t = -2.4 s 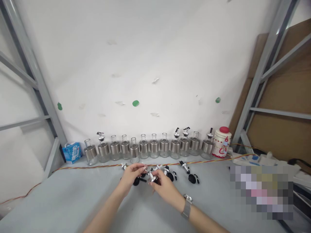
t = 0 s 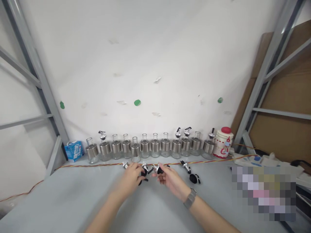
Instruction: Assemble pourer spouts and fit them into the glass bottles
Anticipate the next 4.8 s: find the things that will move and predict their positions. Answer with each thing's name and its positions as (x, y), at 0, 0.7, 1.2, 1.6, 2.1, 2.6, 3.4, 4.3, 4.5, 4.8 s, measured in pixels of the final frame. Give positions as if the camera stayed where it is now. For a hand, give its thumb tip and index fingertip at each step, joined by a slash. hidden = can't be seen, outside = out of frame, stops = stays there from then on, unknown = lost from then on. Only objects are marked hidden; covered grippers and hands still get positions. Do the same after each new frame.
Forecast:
silver pourer spout with black stopper: (158, 169) (158, 168) (154, 176) (152, 184) (151, 183) (147, 172) (150, 171) (154, 173) stops
black flip lever: (145, 180) (150, 171) (154, 173) (154, 172) (155, 170) (156, 168) (153, 171) stops
left hand: (145, 177)/(146, 172) (146, 170)/(146, 172) (152, 171)/(152, 174) (157, 185)/(157, 186) (156, 182)/(156, 186) (152, 176)/(150, 162) (151, 169)/(150, 163) (150, 168)/(155, 165) (153, 171)/(155, 166) (151, 170)/(155, 167)
right hand: (160, 163)/(157, 169) (161, 163)/(157, 169) (156, 169)/(154, 169) (156, 178)/(157, 183) (157, 173)/(158, 180) (160, 163)/(163, 173) (158, 169)/(157, 175) (158, 166)/(157, 175) stops

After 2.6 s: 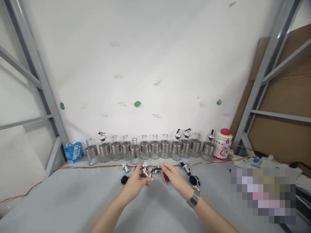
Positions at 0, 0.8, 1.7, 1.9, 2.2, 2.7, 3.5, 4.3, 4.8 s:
silver pourer spout with black stopper: (147, 174) (150, 173) (154, 175) stops
left hand: (152, 178)/(150, 163) (151, 170)/(150, 164) (150, 169)/(155, 166) (153, 172)/(155, 167) (151, 172)/(155, 168) (152, 172)/(155, 170) (151, 172)/(155, 170) (151, 170)/(155, 169) (149, 168)/(154, 169)
right hand: (160, 165)/(163, 175) (158, 171)/(157, 177) (158, 168)/(157, 177) (158, 168)/(157, 176) (157, 168)/(156, 176) (157, 169)/(158, 180) (157, 170)/(159, 179) (158, 167)/(162, 172) (158, 167)/(157, 171)

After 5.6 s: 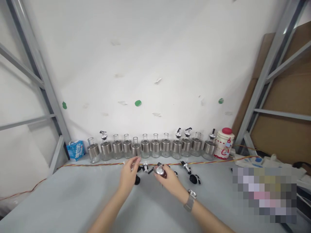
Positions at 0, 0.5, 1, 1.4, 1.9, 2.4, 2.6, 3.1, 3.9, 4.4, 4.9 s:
silver pourer spout with black stopper: (161, 172) (179, 162) (174, 166) (177, 165) stops
silver pourer spout: (126, 164) (125, 164) (126, 165) (146, 168) (154, 170) (158, 167) (157, 167) (154, 168) (153, 168) (152, 172) (149, 176)
black rubber stopper: (137, 180) (137, 180) (137, 180) (137, 180) (138, 177) (140, 174) (145, 166) (147, 167) (146, 168) (148, 172) (144, 176)
left hand: (139, 160)/(140, 159) (128, 162)/(126, 162) (129, 164)/(128, 163) (144, 162)/(143, 165) (149, 167)/(150, 174) (142, 171)/(141, 172) (144, 162)/(147, 166) (146, 163)/(150, 165) (145, 163)/(149, 164) (149, 168)/(150, 171) (148, 168)/(141, 179)
right hand: (156, 173)/(155, 170) (178, 165)/(181, 165) (174, 164)/(177, 167) (155, 176)/(153, 163) (157, 173)/(155, 171) (162, 163)/(163, 165) (163, 163)/(162, 164) (159, 166)/(160, 167) (156, 169)/(159, 170) (155, 173)/(155, 174) (156, 180)/(150, 178)

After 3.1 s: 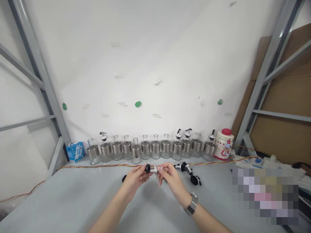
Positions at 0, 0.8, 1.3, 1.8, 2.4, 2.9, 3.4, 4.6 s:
silver pourer spout: (155, 169) (153, 170) (152, 173) (149, 178) stops
black rubber stopper: (148, 168) (147, 170) (148, 173) (145, 178) (147, 177) hidden hidden hidden
left hand: (146, 165)/(150, 166) (145, 164)/(149, 166) (149, 169)/(150, 173) (148, 169)/(141, 181) (149, 167)/(149, 177) (153, 171)/(155, 175) (152, 174)/(156, 177) (149, 171)/(152, 177)
right hand: (159, 167)/(161, 168) (156, 171)/(159, 171) (155, 175)/(155, 176) (156, 181)/(151, 180) (158, 182)/(152, 178) (161, 185)/(152, 178) (155, 182)/(160, 193) (155, 176)/(158, 186)

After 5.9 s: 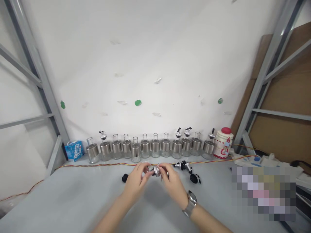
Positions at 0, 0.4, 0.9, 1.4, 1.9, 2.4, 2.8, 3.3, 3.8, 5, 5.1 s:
silver pourer spout: (156, 171) (161, 167) (157, 179) (170, 165) (161, 175) stops
black rubber stopper: hidden (157, 168) (156, 183) hidden hidden hidden hidden hidden hidden hidden hidden
silver pourer spout: (146, 166) (146, 166) (146, 166) (146, 166) (146, 166) (149, 167) (150, 167) (156, 168) stops
left hand: (149, 170)/(150, 165) (138, 166)/(140, 161) (129, 162)/(128, 161) (139, 168)/(141, 161) (133, 166)/(134, 166) (142, 172)/(146, 167) (143, 170)/(148, 166) (140, 169)/(144, 166) (143, 171)/(147, 164) (143, 171)/(148, 168) (143, 171)/(148, 168)
right hand: (161, 168)/(158, 169) (164, 162)/(163, 165) (157, 171)/(158, 175) (171, 156)/(171, 160) (159, 174)/(159, 175) (156, 180)/(155, 179) (155, 178)/(156, 181) stops

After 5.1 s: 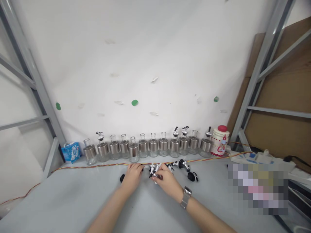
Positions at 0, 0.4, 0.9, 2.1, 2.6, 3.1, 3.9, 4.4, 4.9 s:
silver pourer spout: (157, 176) (158, 176) (153, 179) (152, 176) (154, 177) (154, 176) (151, 178) stops
left hand: (141, 171)/(146, 168) (142, 171)/(146, 171) (143, 172)/(146, 173) (146, 166)/(147, 169) (144, 176)/(138, 181) unknown

